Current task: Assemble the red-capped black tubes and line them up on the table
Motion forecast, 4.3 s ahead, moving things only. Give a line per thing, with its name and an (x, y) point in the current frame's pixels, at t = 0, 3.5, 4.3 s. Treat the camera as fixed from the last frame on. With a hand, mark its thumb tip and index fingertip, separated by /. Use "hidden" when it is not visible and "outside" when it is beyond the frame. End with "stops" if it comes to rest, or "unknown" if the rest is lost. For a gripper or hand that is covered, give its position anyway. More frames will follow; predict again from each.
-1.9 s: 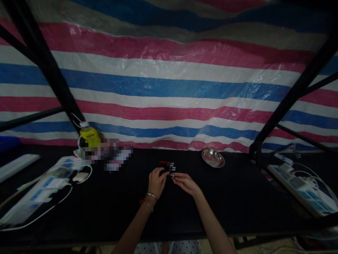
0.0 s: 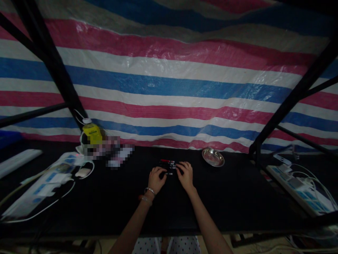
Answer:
left hand: (165, 174)/(167, 171) (159, 168)/(154, 160) (166, 168)/(167, 166)

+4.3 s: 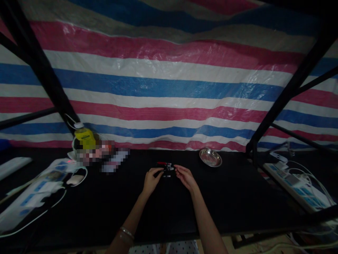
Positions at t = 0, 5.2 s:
left hand: (162, 172)/(164, 169) (147, 172)/(145, 166)

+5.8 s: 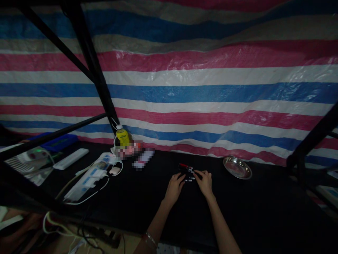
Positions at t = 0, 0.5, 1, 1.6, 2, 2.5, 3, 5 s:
black pen-like tube: (189, 171) (189, 172) (195, 166) (189, 180) (188, 181) (189, 180) (185, 173) (189, 176)
left hand: (184, 181)/(187, 175) (182, 183)/(185, 174) (182, 183)/(187, 177) (184, 184)/(184, 173) (185, 185)/(187, 179) (183, 184)/(188, 179) (179, 176)/(182, 174) (186, 178)/(187, 175)
right hand: (195, 173)/(195, 171) (193, 173)/(195, 172) (201, 172)/(202, 171) (195, 182)/(194, 179) (196, 181)/(195, 179) (196, 181)/(194, 179) (203, 177)/(203, 176) unknown

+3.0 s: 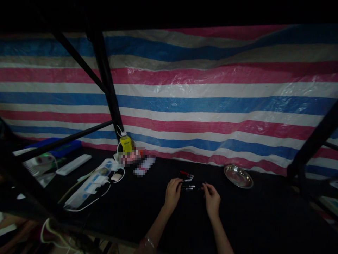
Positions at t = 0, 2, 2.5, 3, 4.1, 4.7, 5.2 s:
left hand: (180, 184)/(184, 181) (187, 186)/(188, 184) (187, 186)/(188, 184) (186, 185)/(187, 184) (184, 185)/(187, 183) stops

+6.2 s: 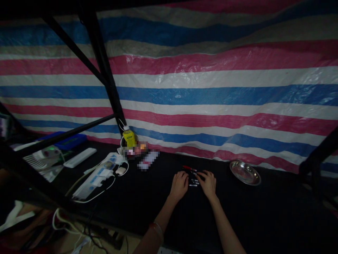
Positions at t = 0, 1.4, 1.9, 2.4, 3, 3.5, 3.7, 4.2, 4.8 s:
left hand: (187, 178)/(190, 177) (188, 178)/(185, 166) (189, 178)/(190, 173) (187, 177)/(189, 173) (186, 178)/(191, 173) (189, 179)/(192, 173) (189, 178)/(190, 171) (193, 182)/(191, 172) (192, 180)/(191, 173)
right hand: (197, 175)/(197, 173) (202, 174)/(202, 172) (201, 173)/(200, 172) (217, 171)/(216, 169) (209, 176)/(206, 172) (208, 177)/(205, 174) (208, 177)/(205, 174) (197, 169)/(197, 166) (197, 167)/(197, 166)

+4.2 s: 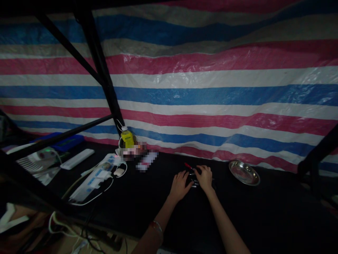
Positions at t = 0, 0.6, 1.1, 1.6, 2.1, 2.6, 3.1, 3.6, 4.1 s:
red pen-like tube: (190, 167) (193, 165) (199, 166) (190, 174) (190, 174) (189, 174) (189, 174) (189, 174) (187, 171)
left hand: (192, 183)/(190, 173) (191, 181)/(190, 174) (189, 179)/(186, 167) (186, 178)/(188, 173) (185, 177)/(188, 172) (184, 176)/(186, 170) (183, 175)/(185, 170) (184, 177)/(187, 170) (184, 177)/(183, 166)
right hand: (196, 169)/(196, 166) (196, 168)/(196, 167) (202, 169)/(198, 169) (195, 174)/(193, 173) (198, 172)/(195, 171) (210, 168)/(206, 166) (214, 171)/(212, 168) (192, 173)/(192, 172) (191, 173)/(190, 172)

